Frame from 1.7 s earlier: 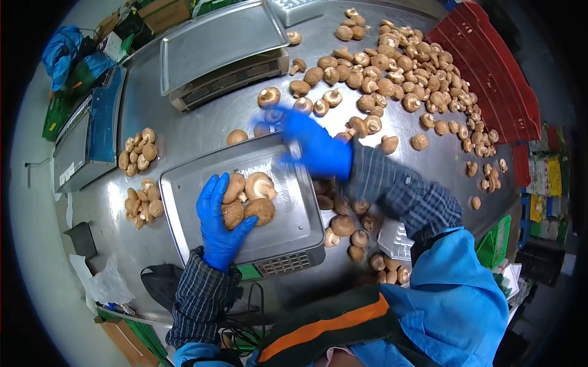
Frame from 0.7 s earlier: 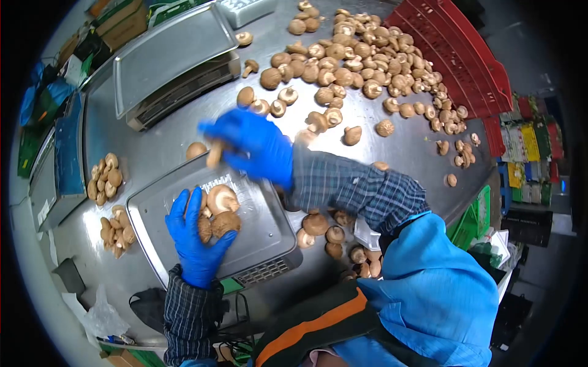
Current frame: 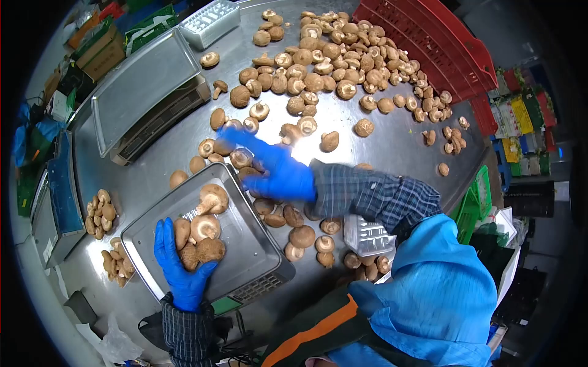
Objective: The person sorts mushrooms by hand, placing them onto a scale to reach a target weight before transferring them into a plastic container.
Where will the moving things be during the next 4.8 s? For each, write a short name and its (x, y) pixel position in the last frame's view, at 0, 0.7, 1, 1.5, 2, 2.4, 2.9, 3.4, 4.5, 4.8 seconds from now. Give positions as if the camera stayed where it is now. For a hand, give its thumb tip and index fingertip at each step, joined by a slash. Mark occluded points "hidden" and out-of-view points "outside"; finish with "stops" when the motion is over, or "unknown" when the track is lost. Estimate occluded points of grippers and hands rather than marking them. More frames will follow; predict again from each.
clear plastic mushroom tray: (199, 234) (199, 234) (194, 236) (194, 236) (194, 236) (194, 236) (195, 245) (190, 245) stops
brown mushroom: (346, 89) (296, 75) (185, 204) (148, 261) (159, 260) stops
round brown mushroom: (210, 250) (210, 250) (210, 250) (210, 250) (210, 250) (210, 250) (216, 266) (214, 290) (218, 284) (211, 241)
left hand: (218, 259)/(169, 225) (202, 261)/(157, 229) (193, 281)/(146, 256) (166, 318)/(131, 303) (157, 334)/(125, 322) (165, 321)/(126, 305) (202, 274)/(151, 249) (207, 268)/(153, 237) (197, 260)/(167, 234) (198, 260)/(165, 232)
right hand: (246, 185)/(227, 135) (291, 84)/(292, 68) (199, 211)/(182, 177) (161, 255)/(137, 243) (261, 211)/(247, 179) (275, 207)/(268, 168) (210, 277)/(206, 226) (217, 274)/(191, 228) (228, 297)/(205, 289) (214, 262)/(197, 233)

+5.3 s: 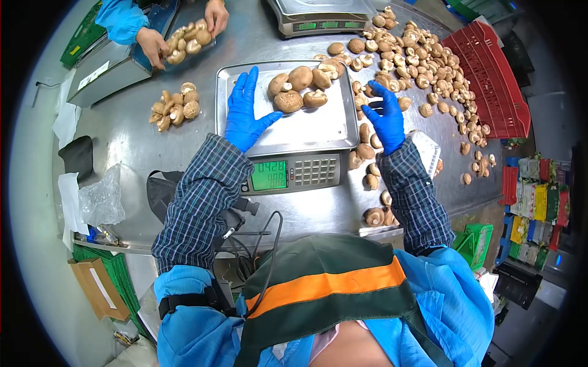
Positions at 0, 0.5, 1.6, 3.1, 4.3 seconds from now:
clear plastic mushroom tray: (303, 87) (302, 89) (186, 63) (195, 50) (195, 50)
long-stemmed brown mushroom: (332, 69) (332, 69) (195, 46) hidden hidden
brown mushroom: (279, 84) (279, 84) (163, 65) hidden hidden
round brown mushroom: (315, 99) (315, 99) (189, 71) hidden hidden
left hand: (281, 116)/(254, 72) (273, 121)/(249, 81) (172, 80)/(169, 58) (236, 100)/(246, 67) (423, 162)/(416, 145)
right hand: (362, 109)/(371, 85) (346, 86)/(348, 74) (206, 59)/(209, 56) (421, 196)/(419, 190) (414, 194)/(415, 187)

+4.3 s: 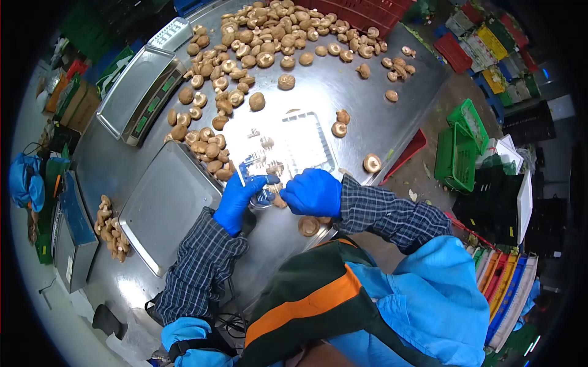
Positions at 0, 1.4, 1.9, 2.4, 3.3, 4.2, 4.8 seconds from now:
clear plastic mushroom tray: (260, 170) (258, 64) (273, 64) (249, 87) (148, 231) (155, 225) (156, 212)
large rough-capped mushroom: hidden (266, 55) (287, 62) (262, 95) (163, 236) (143, 238) (146, 209)
left hand: (265, 174)/(261, 154) (264, 68)/(235, 47) (286, 74)/(249, 37) (284, 117)/(207, 95) (162, 245)/(123, 226) (161, 238)/(141, 225) (172, 237)/(133, 220)
right hand: (298, 199)/(292, 193) (269, 45)/(257, 56) (280, 49)/(265, 60) (276, 62)/(248, 68) (197, 199)/(188, 186) (150, 243)/(128, 230) (157, 171)/(144, 159)

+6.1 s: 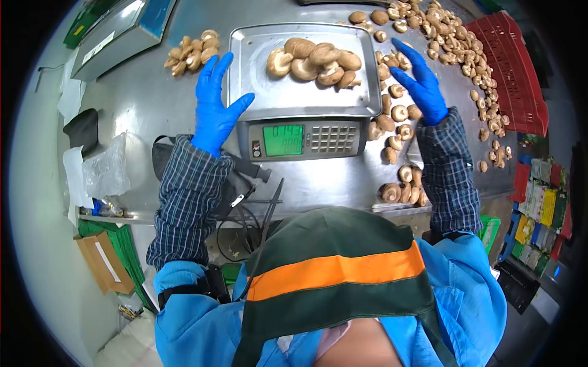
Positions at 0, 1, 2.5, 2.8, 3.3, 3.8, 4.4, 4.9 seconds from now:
clear plastic mushroom tray: (314, 64) (326, 61) (316, 55) (296, 54) (301, 62) (301, 62) (293, 51) (206, 16)
large rough-capped mushroom: (300, 48) (300, 48) (300, 48) (300, 48) (300, 48) (300, 48) (281, 34) (192, 13)
brown mushroom: hidden hidden (386, 26) (302, 54) (294, 72) (294, 72) (283, 63) (203, 27)
left hand: (250, 95)/(231, 56) (306, 59)/(288, 25) (304, 61)/(293, 29) (282, 52)/(277, 36) (260, 55)/(256, 41) (258, 84)/(240, 51) (276, 62)/(267, 25) (195, 28)/(183, 14)
right hand: (391, 72)/(397, 43) (375, 97)/(393, 68) (391, 26)/(388, 15) (313, 60)/(296, 36) (319, 71)/(295, 46) (388, 92)/(393, 68) (335, 67)/(340, 44) (231, 10)/outside

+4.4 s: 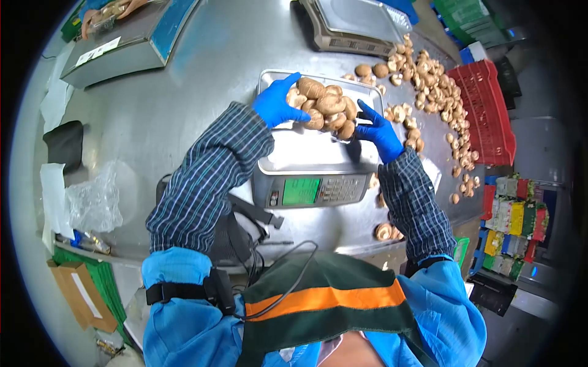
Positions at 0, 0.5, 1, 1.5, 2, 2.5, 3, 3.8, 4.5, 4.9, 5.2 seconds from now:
clear plastic mushroom tray: (322, 108) (228, 46) (214, 60) (219, 55) (219, 55) (219, 55) (219, 55) (219, 55) (219, 55) hidden hidden
clear plastic mushroom tray: hidden hidden hidden (425, 188) (425, 191) (426, 188) (442, 197) (452, 159) (444, 123) (443, 143) (442, 148)
large rough-capped mushroom: (311, 88) (213, 37) (202, 53) hidden hidden hidden hidden hidden hidden hidden hidden
brown mushroom: (312, 119) (222, 57) (209, 70) hidden hidden hidden hidden hidden hidden hidden hidden
left hand: (308, 118)/(299, 75) (216, 58)/(201, 35) (203, 70)/(184, 52) (312, 91)/(319, 66) (397, 171)/(408, 149) (419, 193)/(423, 172) (433, 187)/(432, 172) (443, 105)/(441, 88) (451, 132)/(458, 115) (447, 166)/(452, 124) (438, 178)/(439, 129)
right hand: (356, 128)/(359, 104) (258, 46)/(261, 28) (261, 50)/(259, 31) (424, 202)/(429, 186) (416, 213)/(416, 211) (415, 211)/(416, 209) (455, 205)/(461, 195) (461, 160)/(461, 157) (458, 126)/(449, 118) (462, 146)/(456, 130) (455, 147)/(448, 131)

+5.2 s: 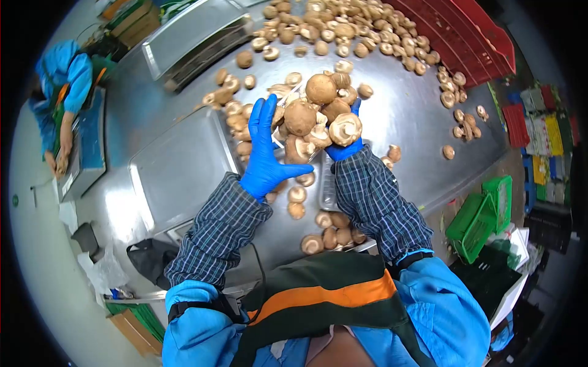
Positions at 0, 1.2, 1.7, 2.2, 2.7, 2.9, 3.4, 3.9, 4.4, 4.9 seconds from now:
clear plastic mushroom tray: (312, 117) (162, 184) (162, 184) (162, 184) (162, 184) (162, 184) (161, 184) (161, 184) (159, 188) (156, 191)
brown mushroom with pale underside: (345, 129) (231, 181) (303, 140) hidden hidden hidden hidden hidden hidden hidden
small round mushroom: hidden (155, 148) (155, 148) (157, 146) (249, 91) (259, 105) hidden hidden hidden hidden
small brown mushroom: hidden (170, 136) (170, 136) (170, 136) (170, 136) (170, 136) (169, 137) (149, 169) (169, 157) (199, 121)
left hand: (313, 171)/(268, 102) (142, 211)/(120, 185) (135, 216)/(127, 197) (133, 209)/(126, 191) (130, 212)/(123, 196) (131, 212)/(125, 195) (146, 205)/(132, 184) (149, 205)/(133, 179) (144, 212)/(130, 188) (139, 222)/(128, 199)
right hand: (359, 94)/(320, 82) (226, 170)/(223, 163) (295, 140)/(296, 119) (160, 143)/(150, 140) (247, 94)/(248, 75) (253, 103)/(252, 85) (183, 129)/(172, 118) (169, 151)/(157, 132) (194, 145)/(172, 143) (223, 106)/(218, 94)

